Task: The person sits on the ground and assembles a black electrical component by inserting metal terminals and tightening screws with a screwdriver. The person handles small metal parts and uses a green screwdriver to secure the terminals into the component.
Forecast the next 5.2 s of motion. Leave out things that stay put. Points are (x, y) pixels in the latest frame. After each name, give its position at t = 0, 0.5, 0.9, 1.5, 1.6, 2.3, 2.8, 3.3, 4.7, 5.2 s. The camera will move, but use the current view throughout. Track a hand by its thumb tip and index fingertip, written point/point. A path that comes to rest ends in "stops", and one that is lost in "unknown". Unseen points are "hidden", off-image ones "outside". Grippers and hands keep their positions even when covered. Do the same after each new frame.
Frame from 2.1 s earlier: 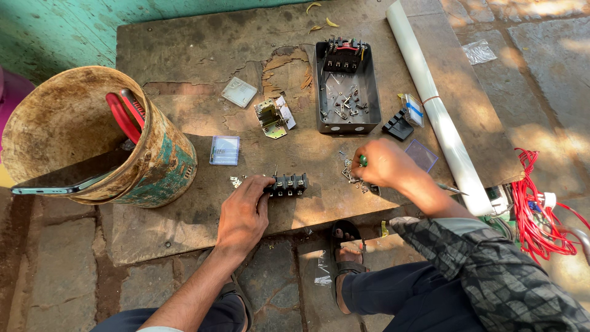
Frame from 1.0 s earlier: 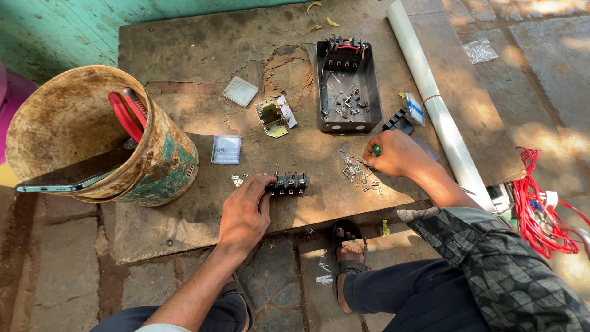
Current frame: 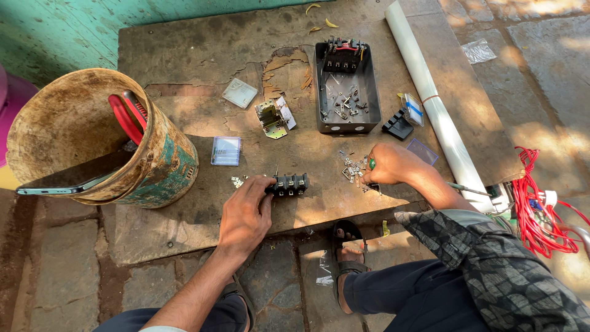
green screwdriver: (372, 164) (380, 178) (352, 239) (347, 250) (345, 248) (366, 222) (392, 189) (393, 185) (396, 174) (396, 172)
flat metal terminal strip: hidden (346, 188) (302, 216) (295, 229) (291, 228) (324, 219) (356, 186) (366, 185) (365, 174) (365, 175)
left hand: (268, 197)/(271, 181) (317, 213)/(306, 190) (299, 231)/(305, 219) (290, 240)/(289, 215) (287, 239)/(286, 218) (316, 220)/(324, 227) (350, 187)/(353, 205) (371, 189)/(364, 197) (363, 172)/(359, 182) (363, 173)/(359, 184)
right hand: (364, 182)/(375, 173) (356, 190)/(354, 192) (310, 230)/(314, 218) (308, 238)/(306, 218) (310, 235)/(307, 219) (334, 217)/(327, 219) (365, 186)/(361, 188) (375, 187)/(374, 185) (371, 177)/(369, 173) (371, 178)/(370, 172)

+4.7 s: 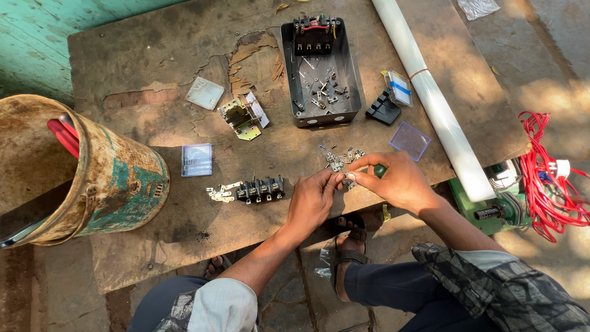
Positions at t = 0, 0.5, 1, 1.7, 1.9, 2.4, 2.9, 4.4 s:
green screwdriver: (380, 171) (380, 169) (381, 168) (377, 169) (379, 168) (388, 161) (392, 157) (343, 274)
flat metal terminal strip: (345, 175) (345, 176) (345, 176) (345, 174) (343, 174) (343, 173) (352, 184) (302, 281)
left hand: (341, 174)/(339, 184) (342, 174)/(340, 186) (341, 174)/(340, 186) (343, 174)/(339, 185) (342, 174)/(341, 187) (345, 175)/(342, 175) (348, 185)/(346, 183) (275, 295)/(283, 296)
right hand: (351, 178)/(350, 171) (351, 179)/(351, 171) (351, 178)/(353, 171) (351, 178)/(353, 171) (351, 179)/(355, 172) (364, 167)/(366, 160) (368, 161)/(375, 155) (305, 295)/(307, 288)

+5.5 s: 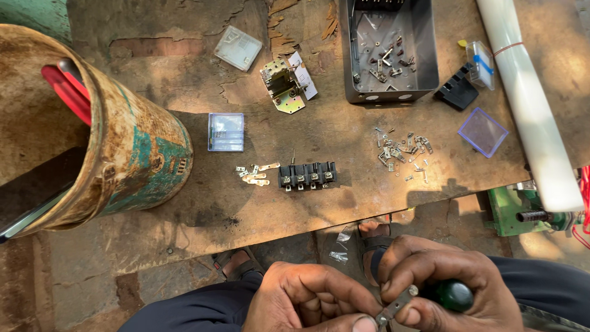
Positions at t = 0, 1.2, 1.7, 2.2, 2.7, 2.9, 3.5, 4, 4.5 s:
green screwdriver: (452, 295) (462, 302) (461, 303) (460, 311) (448, 311) (451, 317) (426, 260) stops
flat metal terminal strip: (396, 306) (402, 312) (404, 313) (397, 312) (385, 309) (386, 313) (388, 323) (391, 327) (394, 327)
left hand: (363, 320)/(367, 311) (361, 312)/(367, 310) (363, 318)/(368, 314) (366, 318)/(361, 319) (366, 318)/(357, 318) (367, 321)/(360, 316) (367, 326)/(362, 307) outside/(365, 311) (352, 326)/(364, 313)
right hand: (405, 310)/(396, 302) (414, 319)/(404, 304) (409, 318)/(407, 308) (397, 322)/(402, 310) (388, 321)/(389, 307) (386, 315)/(387, 302) outside/(403, 309) outside/(408, 309) outside/(410, 311)

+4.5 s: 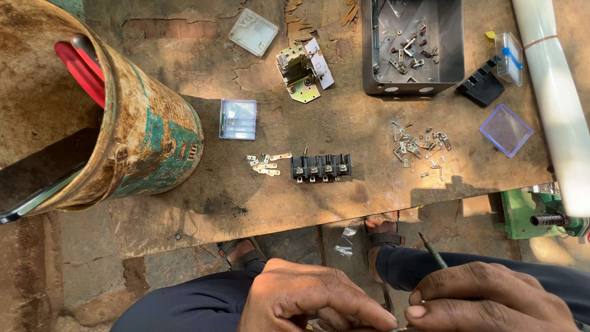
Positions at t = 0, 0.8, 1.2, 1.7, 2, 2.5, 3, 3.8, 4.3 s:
flat metal terminal strip: (404, 328) (401, 330) (401, 329) (405, 328) (403, 323) (398, 319) stops
left hand: (363, 326)/(375, 313) (360, 331)/(369, 312) outside/(370, 312) (359, 330)/(369, 312) (367, 325)/(364, 303) (365, 310)/(359, 300) (363, 309)/(358, 304) (357, 308)/(357, 304) (361, 311)/(359, 308)
right hand: outside/(418, 313) outside/(409, 310) outside/(411, 305) outside/(406, 303) (422, 331)/(401, 303) (417, 331)/(401, 305) (410, 324)/(397, 301) (406, 330)/(399, 303) (400, 324)/(397, 303)

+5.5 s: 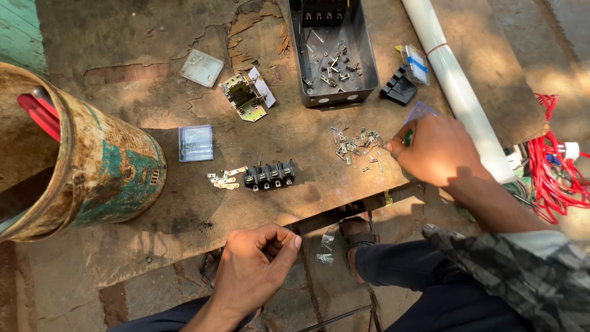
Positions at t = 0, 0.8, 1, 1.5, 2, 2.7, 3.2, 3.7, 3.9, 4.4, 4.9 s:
green screwdriver: (407, 138) (391, 149) (400, 135) (401, 136) (387, 143) (400, 271) (400, 223) stops
flat metal terminal strip: hidden hidden hidden hidden (362, 154) (322, 241) (334, 274) (349, 282) (351, 283) (343, 285) (342, 289)
left hand: (297, 240)/(294, 246) (311, 243)/(307, 240) (311, 243)/(306, 239) (311, 251)/(305, 248) (313, 251)/(306, 248) (324, 254)/(327, 233) (325, 288)/(324, 266) (323, 291)/(322, 279) (323, 294)/(323, 281) (325, 292)/(324, 272) (327, 296)/(323, 276)
right hand: (388, 145)/(400, 144) (377, 150)/(382, 153) (385, 138)/(390, 136) (384, 142)/(389, 140) (364, 157)/(381, 142) (353, 242)/(343, 233) (360, 280)/(349, 263) (376, 303)/(356, 281) (378, 304)/(356, 279) (374, 299)/(358, 277) (379, 299)/(362, 276)

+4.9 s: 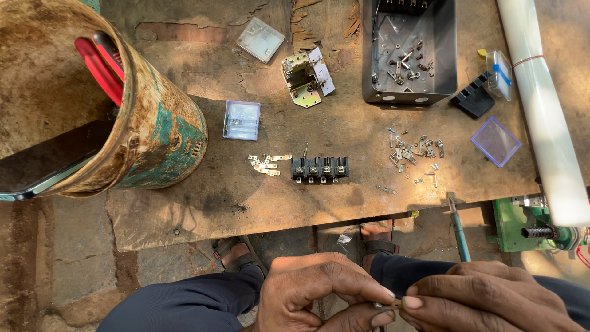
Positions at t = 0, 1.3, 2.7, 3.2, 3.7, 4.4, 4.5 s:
green screwdriver: (464, 251) (467, 250) (442, 169) (431, 148) (441, 143) (455, 136) (459, 132)
flat metal terminal strip: (390, 305) (391, 316) (379, 183) stops
left hand: (383, 312)/(382, 290) (379, 322)/(377, 298) (342, 254)/(342, 236) (336, 235)/(332, 218) (332, 239)/(334, 221) (342, 252)/(343, 235) (343, 252)/(344, 234)
right hand: (424, 323)/(412, 296) (422, 322)/(416, 299) (422, 163)/(424, 162) (423, 155)/(424, 151) (423, 159)/(423, 157) (442, 140)/(442, 139) (446, 137)/(446, 135)

